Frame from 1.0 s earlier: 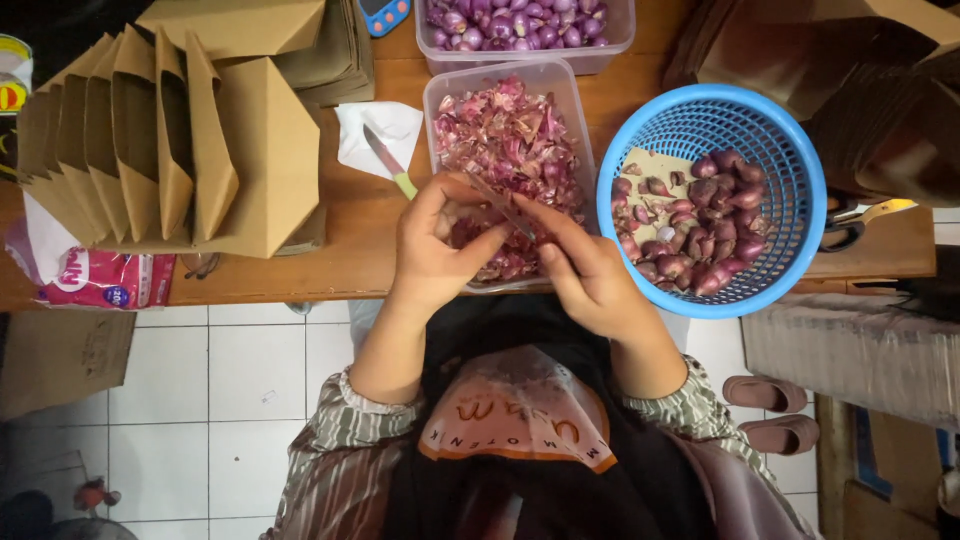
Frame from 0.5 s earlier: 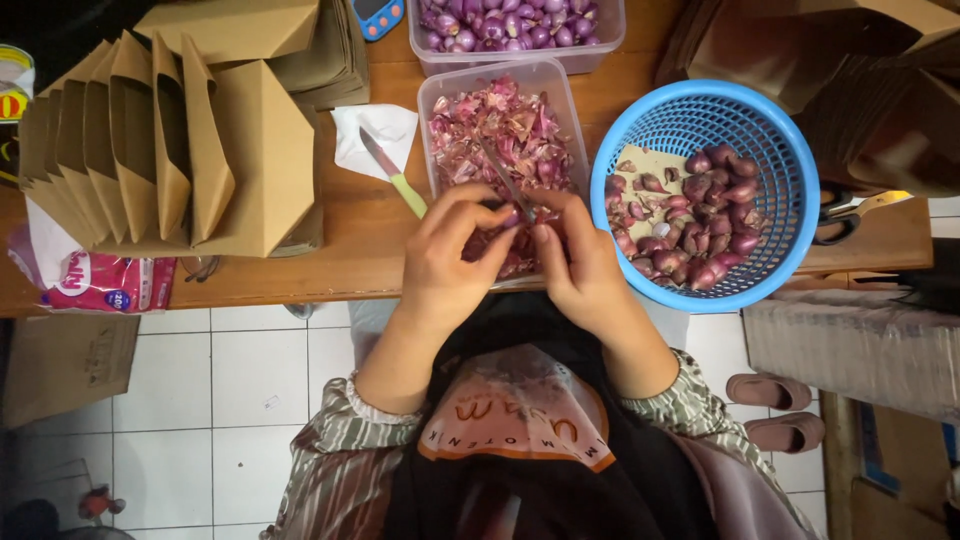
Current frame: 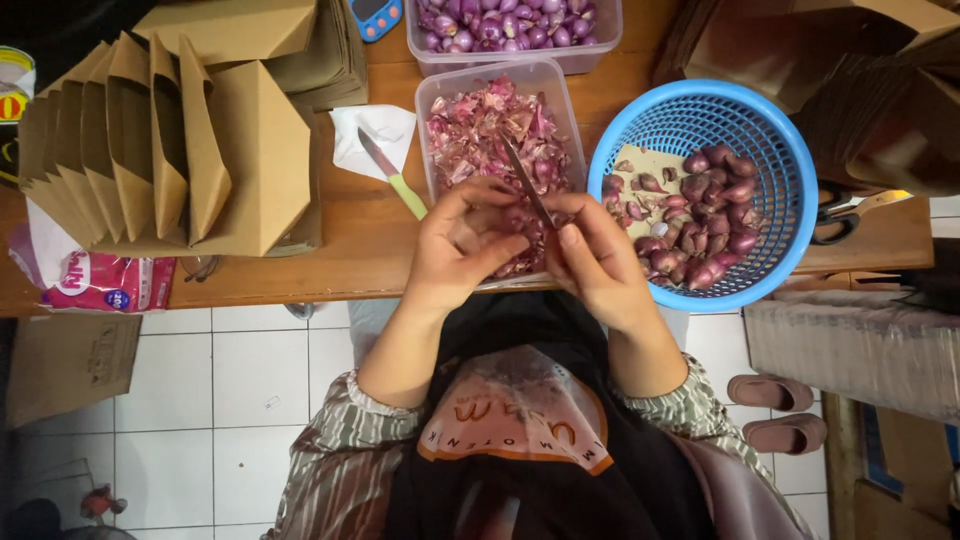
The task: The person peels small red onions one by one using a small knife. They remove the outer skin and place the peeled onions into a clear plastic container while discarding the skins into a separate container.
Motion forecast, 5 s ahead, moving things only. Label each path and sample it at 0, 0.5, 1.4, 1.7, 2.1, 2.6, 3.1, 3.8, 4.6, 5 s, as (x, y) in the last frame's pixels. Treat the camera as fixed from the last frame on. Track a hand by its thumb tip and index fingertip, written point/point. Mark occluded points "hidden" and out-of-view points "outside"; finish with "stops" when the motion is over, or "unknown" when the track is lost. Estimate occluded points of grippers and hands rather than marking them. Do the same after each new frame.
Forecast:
small red onion: (516, 219) (504, 211) (505, 221) (505, 212) (505, 212) (502, 216) (496, 215) (498, 226) (490, 212) (491, 216)
small dark-bladed paring knife: (531, 192) (571, 185) (522, 214) (523, 221) (526, 204) (511, 204) (520, 214) (528, 203) (573, 195) (536, 192)
left hand: (526, 242)/(507, 198) (494, 227)/(497, 188) (496, 230)/(487, 204) (504, 230)/(487, 197) (498, 219)/(489, 188) (511, 229)/(485, 208) (505, 232)/(490, 191) (482, 228)/(497, 205) (497, 226)/(483, 190) (497, 227)/(484, 192)
right hand: (569, 229)/(542, 206) (590, 195)/(565, 171) (557, 244)/(525, 216) (549, 251)/(522, 207) (565, 239)/(535, 208) (548, 247)/(522, 205) (559, 247)/(528, 220) (568, 235)/(536, 211) (584, 217)/(564, 187) (565, 225)/(538, 189)

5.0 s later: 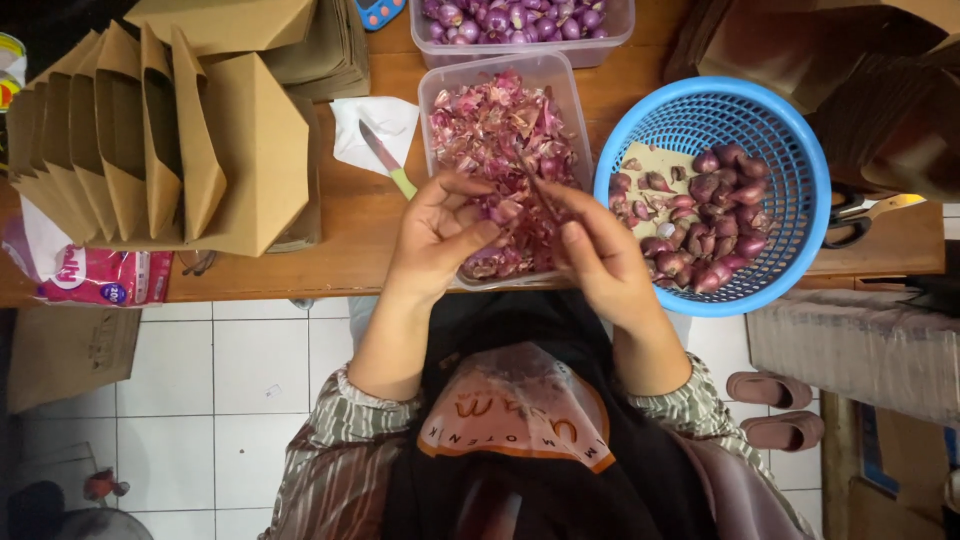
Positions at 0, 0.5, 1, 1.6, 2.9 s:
small red onion: (494, 214) (494, 215) (490, 213) (485, 217) (465, 197)
small dark-bladed paring knife: (540, 192) (561, 170) (527, 189) (528, 197) (574, 153)
left hand: (499, 226)/(486, 190) (490, 234)/(488, 195) (492, 230)/(479, 192) (486, 237)/(487, 197) (459, 207)/(460, 174)
right hand: (570, 226)/(542, 188) (590, 213)/(562, 176) (539, 257)/(525, 200) (564, 237)/(536, 198) (594, 198)/(575, 151)

